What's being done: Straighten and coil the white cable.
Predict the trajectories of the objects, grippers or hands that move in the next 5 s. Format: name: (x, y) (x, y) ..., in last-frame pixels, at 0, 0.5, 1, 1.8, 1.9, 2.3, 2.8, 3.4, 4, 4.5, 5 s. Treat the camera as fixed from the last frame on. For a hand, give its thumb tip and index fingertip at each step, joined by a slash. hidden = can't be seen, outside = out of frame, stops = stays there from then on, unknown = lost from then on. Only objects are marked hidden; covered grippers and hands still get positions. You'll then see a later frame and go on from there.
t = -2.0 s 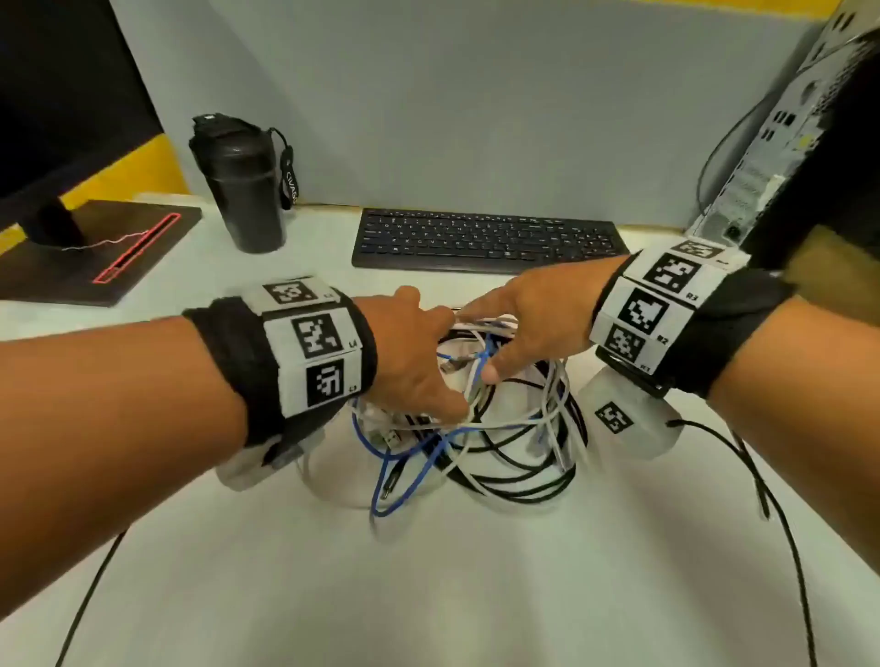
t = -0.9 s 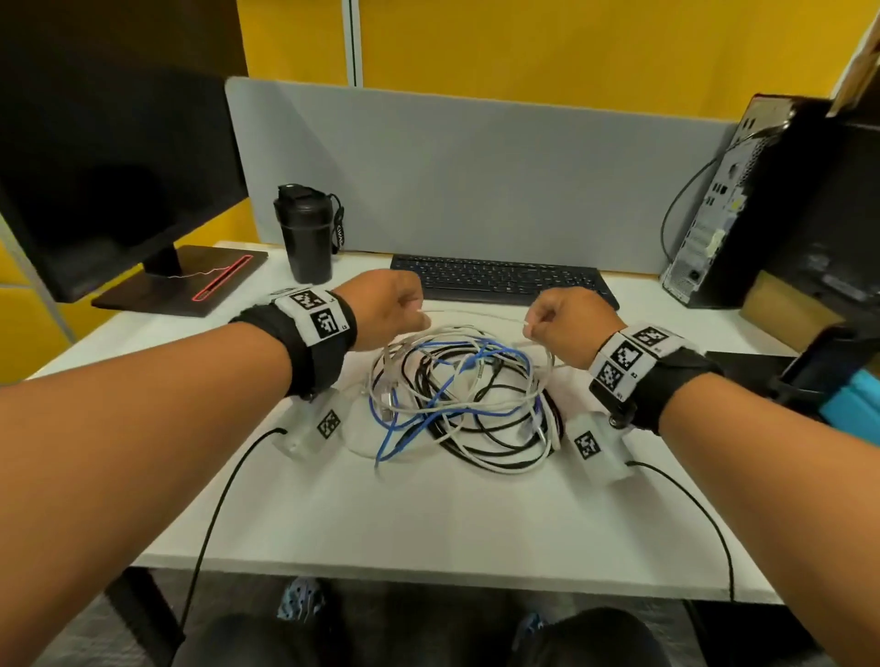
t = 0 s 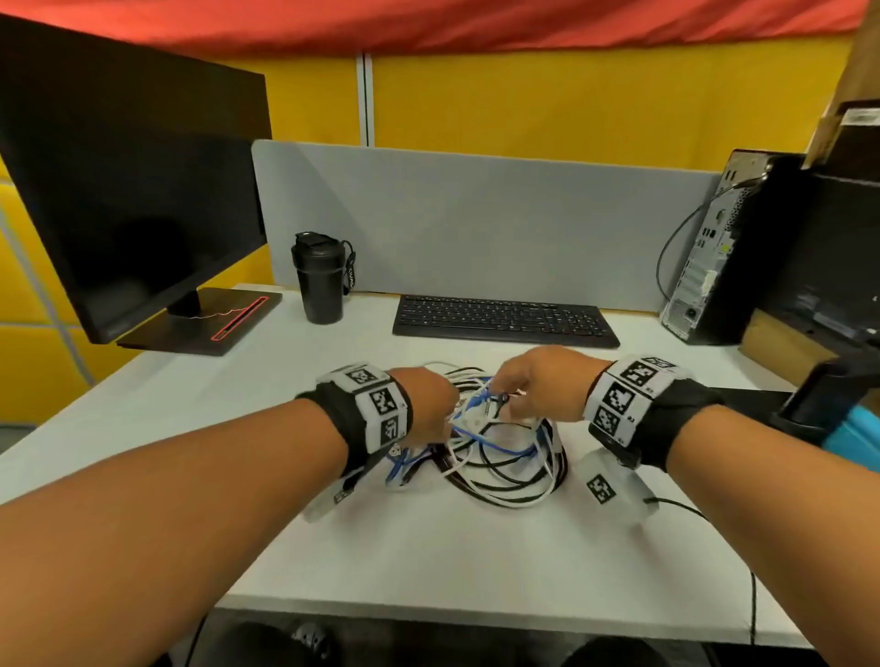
white USB cable: (467, 392) (486, 264) (483, 139) (519, 218) (511, 177) (500, 180) (564, 294) (483, 208) (351, 135) (432, 171) (421, 183)
left hand: (452, 425)/(440, 414) (419, 359)/(425, 349) (468, 275)/(425, 228) (495, 184)/(485, 205) (497, 178)/(496, 195) (457, 219)/(467, 221) (501, 222)/(510, 234) (452, 223)/(458, 259) outside (380, 109)/(381, 140) (371, 109)/(398, 139)
right hand: (498, 410)/(490, 387) (539, 267)/(531, 284) (570, 183)/(558, 178) (497, 183)/(497, 197) (497, 200)/(493, 215) (562, 178)/(537, 189) (534, 205)/(512, 254) (525, 195)/(514, 223) (528, 264)/(520, 294) (512, 196)/(508, 238) (464, 210)/(455, 190)

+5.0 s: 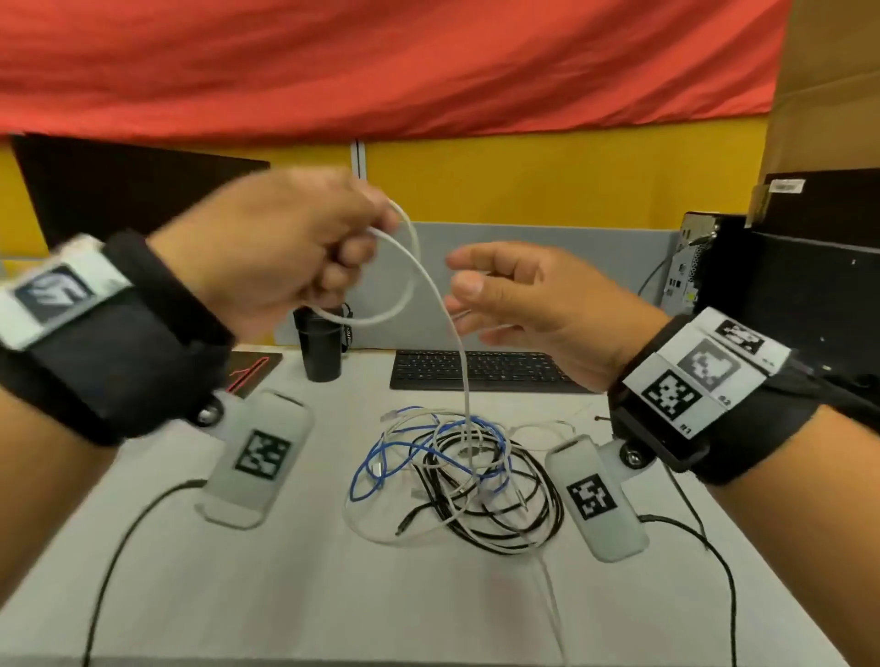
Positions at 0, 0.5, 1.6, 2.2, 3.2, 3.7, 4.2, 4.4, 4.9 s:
white USB cable: (417, 268) (452, 242) (452, 501) (371, 536) (428, 547) (399, 439) (331, 412) (350, 457) (511, 544)
left hand: (376, 215)/(398, 236) (422, 234)/(435, 272) (422, 482)/(434, 505) (280, 375)/(302, 392) (432, 498)/(436, 556) unknown
right hand: (452, 291)/(445, 271) (482, 241)/(480, 265) (459, 499)/(446, 521) (425, 636)/(416, 665) (439, 539)/(448, 551) (474, 480)/(464, 505) (453, 543)/(444, 571) outside (487, 561)/(460, 511)

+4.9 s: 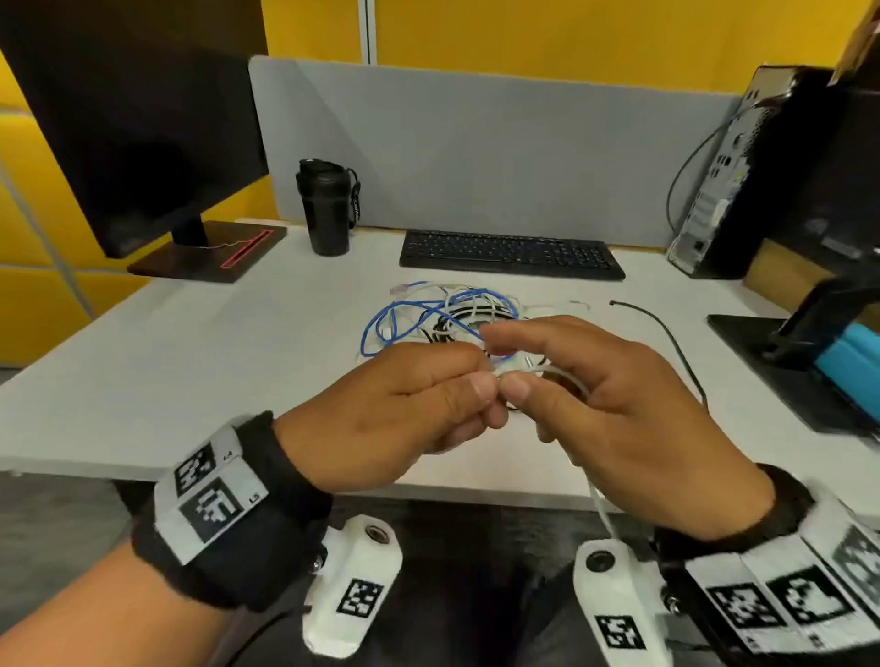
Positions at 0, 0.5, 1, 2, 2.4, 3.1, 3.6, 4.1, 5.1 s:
white USB cable: (529, 369) (488, 431) (466, 382) (481, 340) (444, 326) (464, 304) (492, 350) (507, 327) (438, 338)
left hand: (483, 374)/(492, 420) (487, 349)/(472, 397) (445, 353)/(457, 392) (458, 329)/(471, 352) (409, 298)/(423, 333) (425, 289)/(450, 309) (463, 326)/(493, 337) (478, 336)/(495, 341) (431, 321)/(450, 330)
right hand: (505, 380)/(478, 336) (475, 386)/(473, 369) (528, 351)/(511, 343) (476, 375)/(515, 345) (588, 316)/(592, 294) (546, 342)/(527, 328) (519, 351)/(491, 322) (500, 352)/(492, 366) (459, 438)/(465, 447)

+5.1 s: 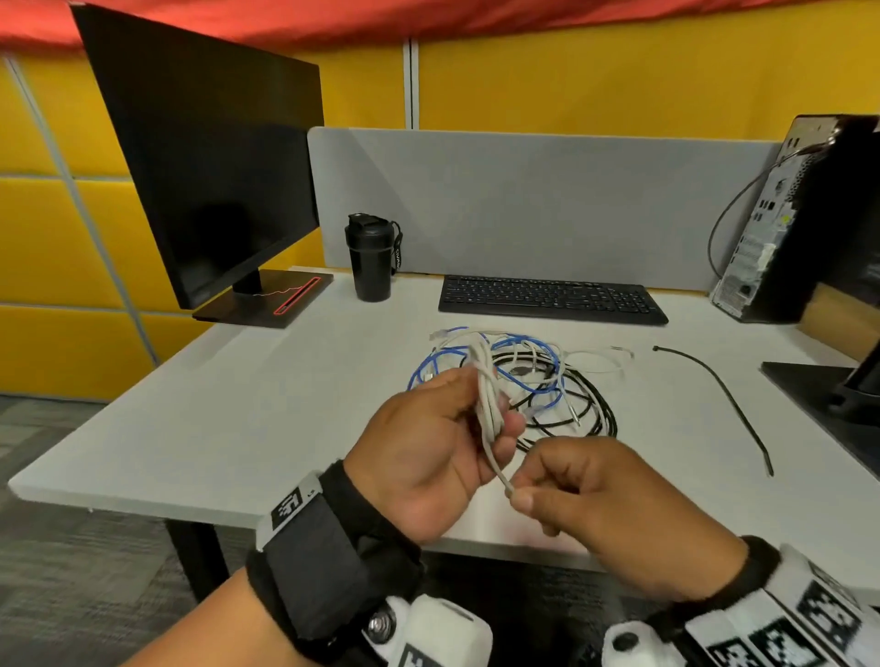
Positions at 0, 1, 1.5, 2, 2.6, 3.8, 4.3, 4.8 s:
white USB cable: (487, 392) (524, 459) (531, 475) (554, 507) (516, 430) (558, 454) (537, 438) (407, 302)
left hand: (479, 374)/(499, 385) (526, 406)/(533, 362) (543, 471)/(549, 437) (562, 470)/(570, 408) (505, 402)/(507, 392) (545, 440)/(547, 420) (510, 423)/(507, 414) (389, 294)/(383, 294)
right hand: (509, 494)/(516, 505) (516, 458)/(516, 423) (553, 457)/(553, 432) (579, 409)/(571, 409) (549, 412)/(537, 420) (571, 409)/(568, 399) (543, 396)/(540, 367) (474, 321)/(474, 315)

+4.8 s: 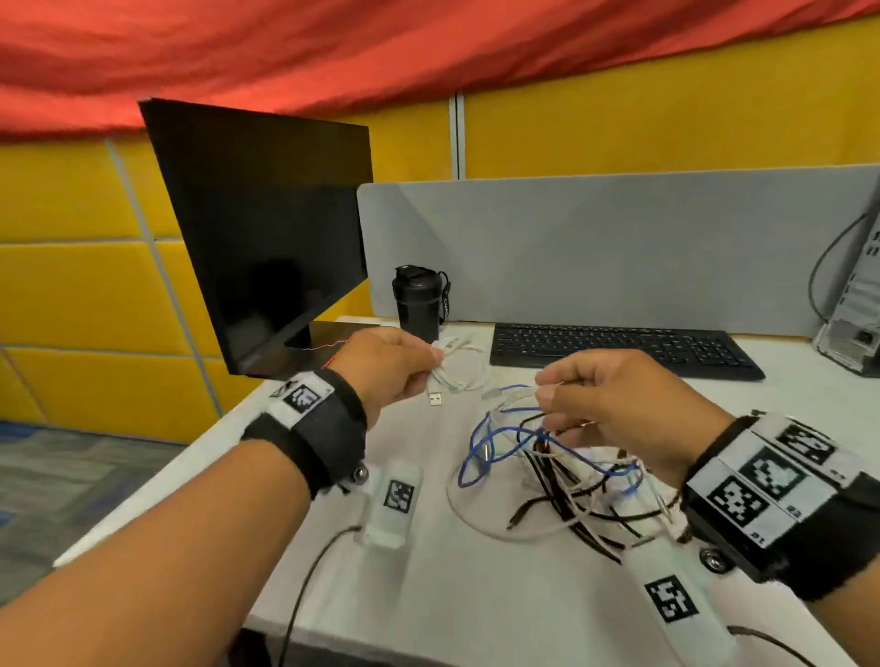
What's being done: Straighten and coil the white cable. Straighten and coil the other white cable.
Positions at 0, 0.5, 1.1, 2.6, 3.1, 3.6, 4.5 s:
white USB cable: (459, 369) (453, 402) hidden hidden hidden hidden (457, 402)
white USB cable: (584, 502) (584, 502) (584, 502) (612, 352) (687, 297) (645, 142) (727, 94)
left hand: (440, 359)/(434, 360) (443, 392)/(434, 391) (536, 430)/(517, 425) (553, 406)/(554, 420) (550, 423)/(546, 427) (565, 435)/(547, 401) (501, 250)/(518, 266)
right hand: (539, 396)/(537, 387) (605, 404)/(602, 404) (601, 402)/(574, 385) (588, 285)/(594, 291) (658, 133)/(664, 155) (766, 2)/(764, 25) outside

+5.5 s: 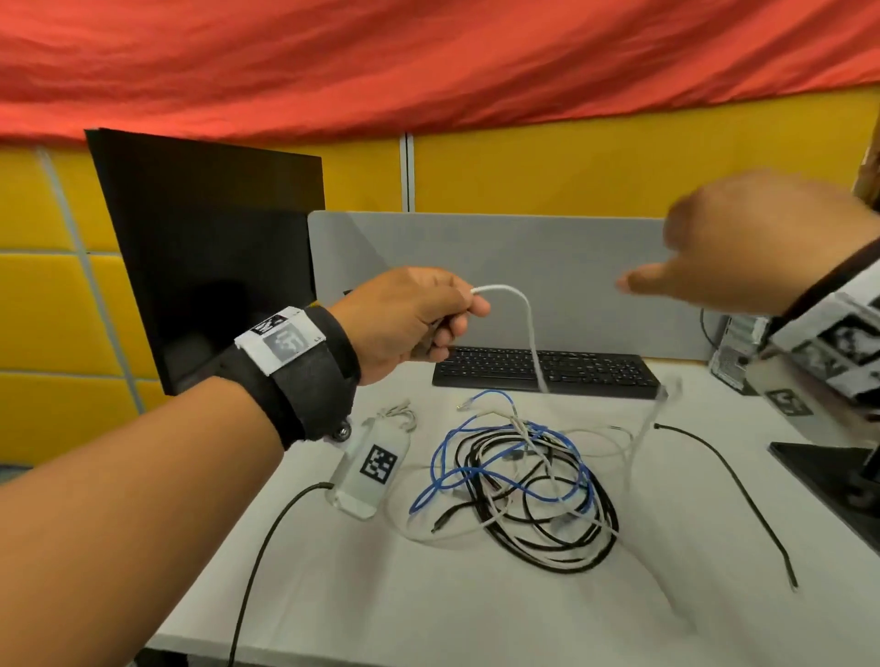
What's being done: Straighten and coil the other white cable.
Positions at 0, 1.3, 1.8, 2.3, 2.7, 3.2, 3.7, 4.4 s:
white USB cable: (531, 330) (467, 516) (487, 487) (405, 495) (537, 538) (508, 569) (449, 482) (536, 594)
left hand: (464, 295)/(485, 311) (457, 467)/(480, 489) (430, 446)/(411, 491) (326, 368)/(357, 375) (501, 544)/(512, 590) (510, 532)/(508, 565) (412, 475)/(411, 507) (512, 518)/(516, 545)
right hand: (619, 277)/(694, 269) (466, 564)/(485, 587) (548, 495)/(539, 523) (517, 646)/outside (597, 483)/(604, 512) (518, 600)/(528, 632) (580, 503)/(574, 529) (536, 527)/(519, 511)

